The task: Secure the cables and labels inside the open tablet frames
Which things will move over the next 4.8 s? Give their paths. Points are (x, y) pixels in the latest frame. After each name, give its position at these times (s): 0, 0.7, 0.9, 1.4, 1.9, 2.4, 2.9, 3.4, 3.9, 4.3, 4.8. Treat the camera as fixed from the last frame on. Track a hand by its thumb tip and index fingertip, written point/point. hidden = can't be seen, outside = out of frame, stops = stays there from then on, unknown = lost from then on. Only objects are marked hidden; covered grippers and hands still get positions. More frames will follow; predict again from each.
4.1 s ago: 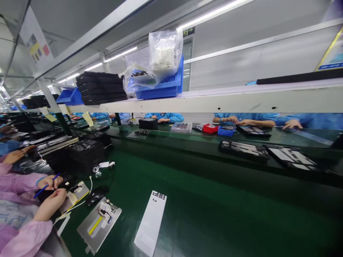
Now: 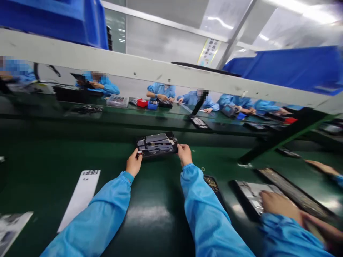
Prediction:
open black tablet frame: (156, 144) (131, 204) (131, 204) (131, 204) (135, 197) (136, 196) stops
small black sticker: (85, 179) (85, 179) (85, 179) (86, 176) (131, 219) (128, 220) (128, 219) stops
left hand: (142, 154)/(138, 149) (88, 188)/(90, 167) (92, 189)/(85, 167) (94, 187)/(89, 167) (121, 228)/(119, 224) (125, 223)/(124, 223) (125, 221)/(124, 224) (128, 220)/(127, 225) stops
right hand: (176, 143)/(177, 146) (119, 192)/(118, 192) (94, 184)/(92, 185) (91, 175)/(89, 178) (136, 225)/(132, 225) (132, 223)/(131, 223) (131, 223)/(130, 223) (135, 225)/(132, 223) (135, 223)/(133, 222) stops

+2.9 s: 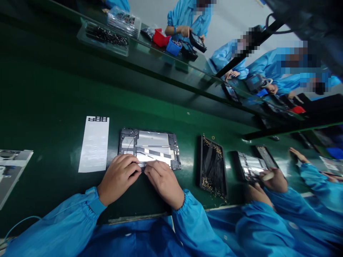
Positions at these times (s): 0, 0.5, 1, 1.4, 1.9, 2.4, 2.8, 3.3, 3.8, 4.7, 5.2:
left hand: (139, 170)/(139, 172) (142, 169)/(141, 173) (143, 169)/(140, 173) (142, 169)/(140, 173) (143, 169)/(142, 172) (143, 170)/(142, 173) (95, 136)/(95, 121) (95, 134)/(82, 109) (96, 132)/(80, 107) (165, 171)/(168, 165) (163, 169)/(164, 166)
right hand: (146, 172)/(144, 171) (150, 174)/(146, 172) (150, 172)/(147, 171) (150, 173)/(147, 171) (151, 172)/(146, 170) (153, 179)/(146, 170) (128, 157)/(122, 152) (92, 122)/(93, 123) (92, 121)/(93, 122) (177, 171)/(173, 170) (171, 169)/(168, 170)

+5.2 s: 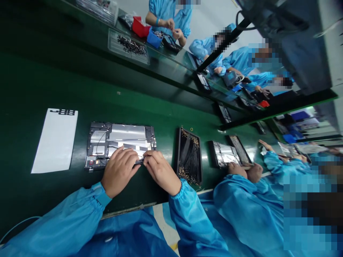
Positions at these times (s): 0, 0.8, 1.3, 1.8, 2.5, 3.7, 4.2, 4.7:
open black tablet frame: (121, 146) (121, 146) (120, 146) (121, 147) (122, 142) (123, 129) stops
left hand: (138, 164)/(138, 161) (142, 162)/(141, 166) (142, 161)/(141, 165) (131, 165)/(135, 159) (98, 160)/(92, 140) unknown
right hand: (145, 163)/(143, 164) (148, 163)/(146, 162) (148, 164)/(144, 163) (144, 173)/(141, 161) (147, 159)/(149, 147) (107, 184)/(101, 177) (106, 184)/(101, 177) (144, 117)/(139, 113)

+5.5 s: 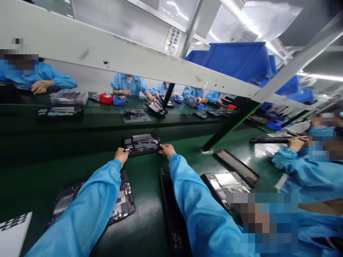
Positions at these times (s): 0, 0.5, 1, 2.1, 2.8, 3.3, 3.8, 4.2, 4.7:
open black tablet frame: (141, 143) (88, 215) outside outside outside outside outside outside outside
left hand: (132, 146)/(129, 147) outside/(24, 229) outside (11, 241)/(6, 216) outside outside outside outside outside
right hand: (159, 143)/(160, 143) (159, 200)/(157, 179) outside (13, 240)/(20, 244) outside outside outside outside outside

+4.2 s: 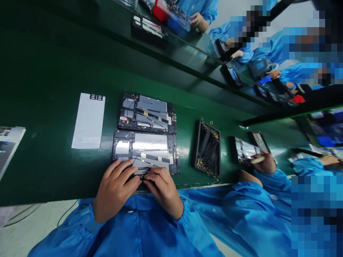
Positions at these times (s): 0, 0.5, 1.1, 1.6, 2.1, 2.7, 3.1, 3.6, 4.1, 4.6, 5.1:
left hand: (136, 179)/(139, 180) (137, 180)/(139, 180) (136, 182)/(139, 181) (89, 123)/(93, 117) (90, 115)/(84, 97) (91, 106)/(87, 94) (141, 174)/(145, 164) (160, 177)/(161, 175) (163, 176)/(165, 176) stops
right hand: (148, 182)/(145, 178) (147, 181)/(144, 179) (148, 187)/(144, 178) (141, 177)/(134, 167) (92, 103)/(93, 103) (110, 84)/(106, 90) (176, 179)/(174, 178) (172, 177)/(169, 176) (168, 176)/(165, 175) (171, 178)/(170, 175) (171, 178)/(170, 175)

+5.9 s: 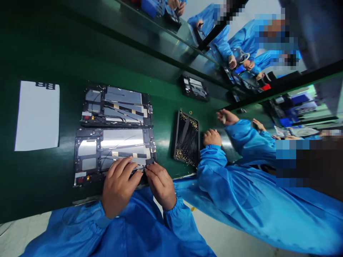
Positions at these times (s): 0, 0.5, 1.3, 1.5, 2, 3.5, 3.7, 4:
left hand: (139, 174)/(141, 173) (123, 180)/(127, 172) (139, 173)/(141, 173) (140, 173)/(141, 174) (139, 173)/(141, 174) (140, 172)/(140, 172) (137, 179)/(139, 174) (124, 181)/(127, 176)
right hand: (148, 178)/(143, 170) (149, 179)/(146, 171) (147, 173)/(145, 172) (147, 174)/(145, 172) (147, 174)/(144, 171) (148, 174)/(145, 171) (147, 178)/(144, 170) (142, 184)/(140, 172)

